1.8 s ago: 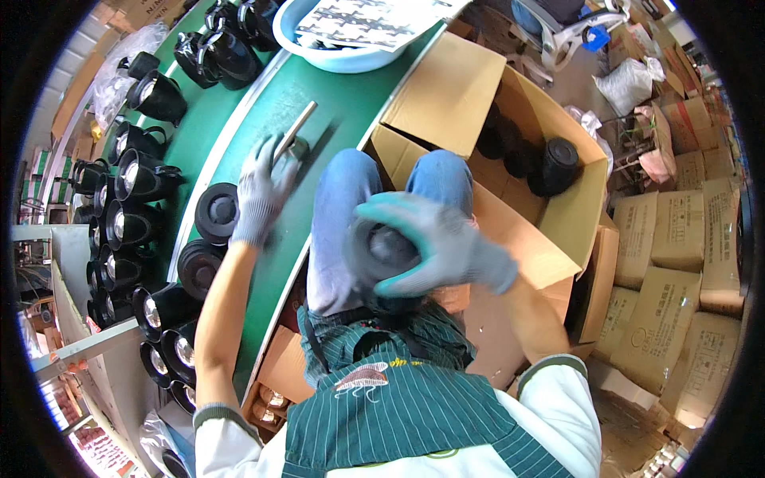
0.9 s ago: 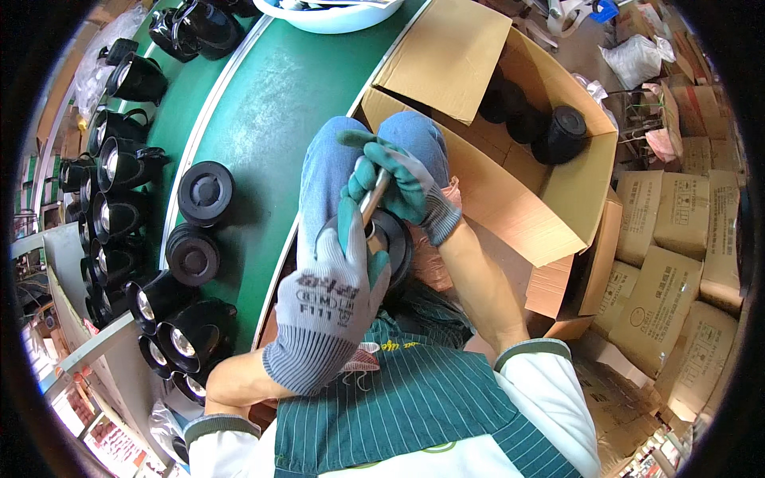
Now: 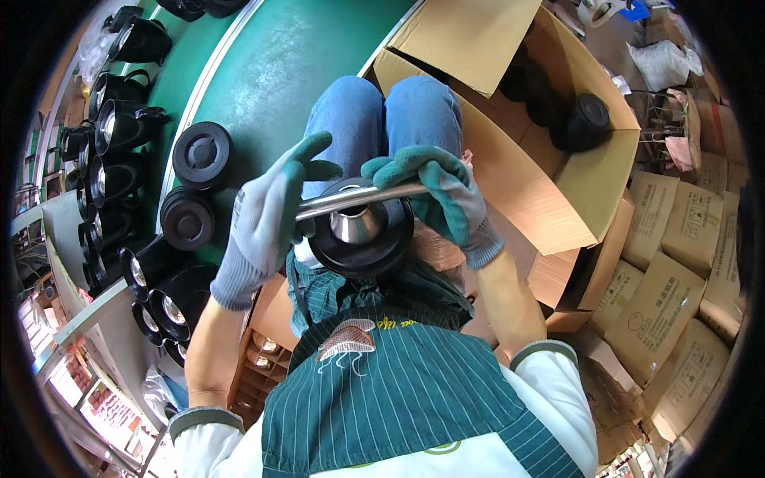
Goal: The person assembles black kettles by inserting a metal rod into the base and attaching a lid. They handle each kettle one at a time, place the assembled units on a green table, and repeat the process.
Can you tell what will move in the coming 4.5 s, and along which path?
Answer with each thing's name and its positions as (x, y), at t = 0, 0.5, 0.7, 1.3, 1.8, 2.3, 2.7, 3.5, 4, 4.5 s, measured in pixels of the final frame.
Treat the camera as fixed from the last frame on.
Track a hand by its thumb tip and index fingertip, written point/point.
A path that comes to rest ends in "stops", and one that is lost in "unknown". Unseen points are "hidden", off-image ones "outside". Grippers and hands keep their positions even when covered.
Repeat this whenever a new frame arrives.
metal T-handle wrench: (359, 203) (350, 208) (390, 212) (308, 66) (284, 82) stops
black kettle: (361, 243) (361, 243) (361, 243) (366, 228) (340, 65) (163, 38) (177, 25) stops
black kettle: (141, 42) (141, 42) (141, 42) (141, 42) (141, 42) (141, 42) (139, 32) (139, 137) (280, 218) (278, 253)
left hand: (293, 166)/(319, 141) (357, 128)/(383, 136) (453, 139)/(451, 137) (299, 87)/(288, 74) (255, 167)/(202, 119) (163, 45)/(146, 44) (136, 49)/(129, 37) (108, 233)/(81, 191) (260, 252)/(236, 208) (288, 272)/(264, 242)
right hand: (441, 171)/(397, 158) (406, 311)/(427, 294) (340, 337)/(368, 311) (373, 283)/(382, 194) (427, 8)/(366, 8) (292, 12)/(274, 35) (411, 8)/(362, 30) (167, 186)/(106, 148) (311, 261)/(309, 215) (217, 189)/(191, 125)

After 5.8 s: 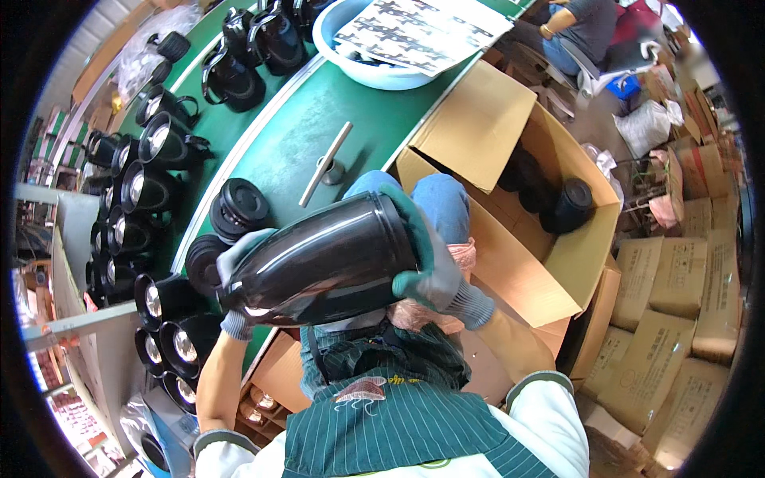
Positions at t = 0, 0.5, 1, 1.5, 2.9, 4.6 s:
metal T-handle wrench: (327, 165) (327, 165) (327, 165) (327, 165) (327, 161) (360, 287)
black kettle: (320, 263) (304, 269) (281, 274) (286, 280) (389, 315) (355, 317)
round black base lid: (403, 232) (386, 252) (356, 257) (351, 278) (388, 293) (350, 302)
left hand: (280, 268)/(278, 239) (277, 265)/(276, 238) (274, 266)/(270, 236) (273, 266)/(276, 243) (327, 197)/(302, 169) (343, 242)/(353, 217)
right hand: (393, 295)/(390, 191) (395, 312)/(396, 199) (374, 289)/(354, 219) (365, 328)/(369, 208) (392, 318)/(372, 253) (416, 372)/(414, 355)

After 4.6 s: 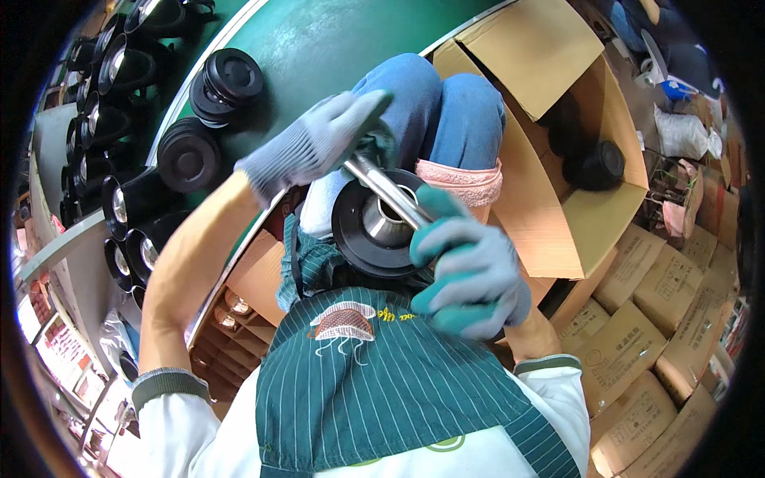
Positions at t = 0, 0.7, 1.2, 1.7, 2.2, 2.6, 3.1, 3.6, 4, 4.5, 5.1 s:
metal T-handle wrench: (387, 197) (396, 159) (321, 49) (310, 46) (294, 42) stops
black kettle: (378, 245) (378, 245) (401, 237) (310, 2) outside outside outside stops
black kettle: (164, 14) (164, 14) (164, 14) (164, 14) (164, 14) (163, 7) outside (261, 185) (263, 213) (265, 188) (289, 180)
round black base lid: (378, 227) (378, 227) (409, 200) outside hidden hidden hidden hidden hidden hidden hidden
round black base lid: (234, 75) (234, 75) (234, 75) (234, 75) (234, 75) (234, 75) (234, 75) (234, 75) (234, 75) (222, 93) (393, 149)
left hand: (367, 130)/(384, 102) (365, 53)/(384, 71) (322, 89)/(308, 91) (313, 115)/(192, 41) outside (159, 35)/(149, 17) (162, 36)/(160, 1) (260, 221)/(264, 185) (269, 228)/(259, 189) (257, 205)/(259, 179) (230, 179)/(241, 154)
right hand: (441, 327)/(439, 301) (397, 312)/(433, 227) (405, 277)/(447, 191) outside outside outside outside (316, 258)/(304, 214) (243, 111)/(241, 38) (245, 156)/(219, 41) (377, 199)/(360, 92)

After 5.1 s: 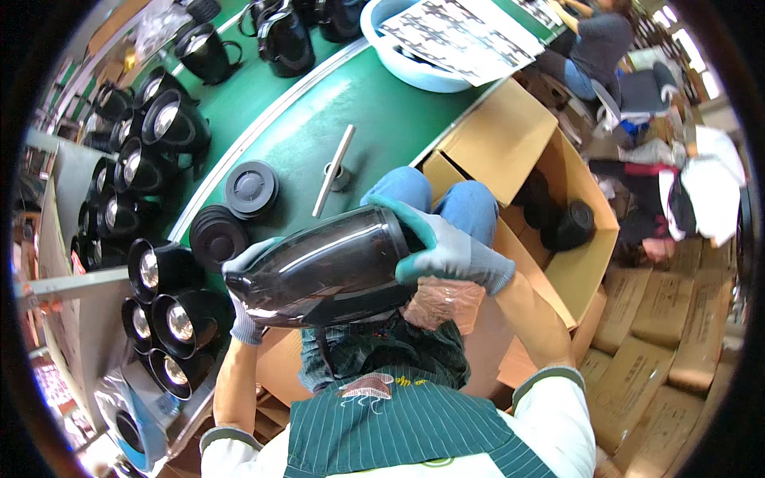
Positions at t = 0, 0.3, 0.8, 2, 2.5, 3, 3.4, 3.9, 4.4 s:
metal T-handle wrench: (335, 171) (335, 171) (335, 171) (335, 171) (346, 155) (419, 250) (417, 278) (427, 279) (416, 230)
black kettle: (320, 269) (359, 259) (391, 248) (463, 267) (412, 301) (403, 303) (403, 303) (403, 303) hidden
round black base lid: (400, 243) (443, 254) (467, 242) (516, 211) (405, 278) (403, 295) (403, 295) (403, 295) hidden
left hand: (268, 265)/(277, 246) (297, 264)/(293, 227) (335, 235)/(338, 205) (373, 293)/(384, 252) (351, 182)/(337, 153) (407, 283)/(402, 238) (401, 229)/(404, 237) (486, 233)/(488, 240) (419, 262)/(398, 221)
right hand: (392, 279)/(373, 202) (457, 276)/(423, 224) (474, 261)/(462, 206) (517, 227)/(481, 184) (423, 291)/(419, 208) (446, 207)/(411, 198) (491, 272)/(453, 284) (379, 379)/(403, 362) (463, 318)/(407, 305)

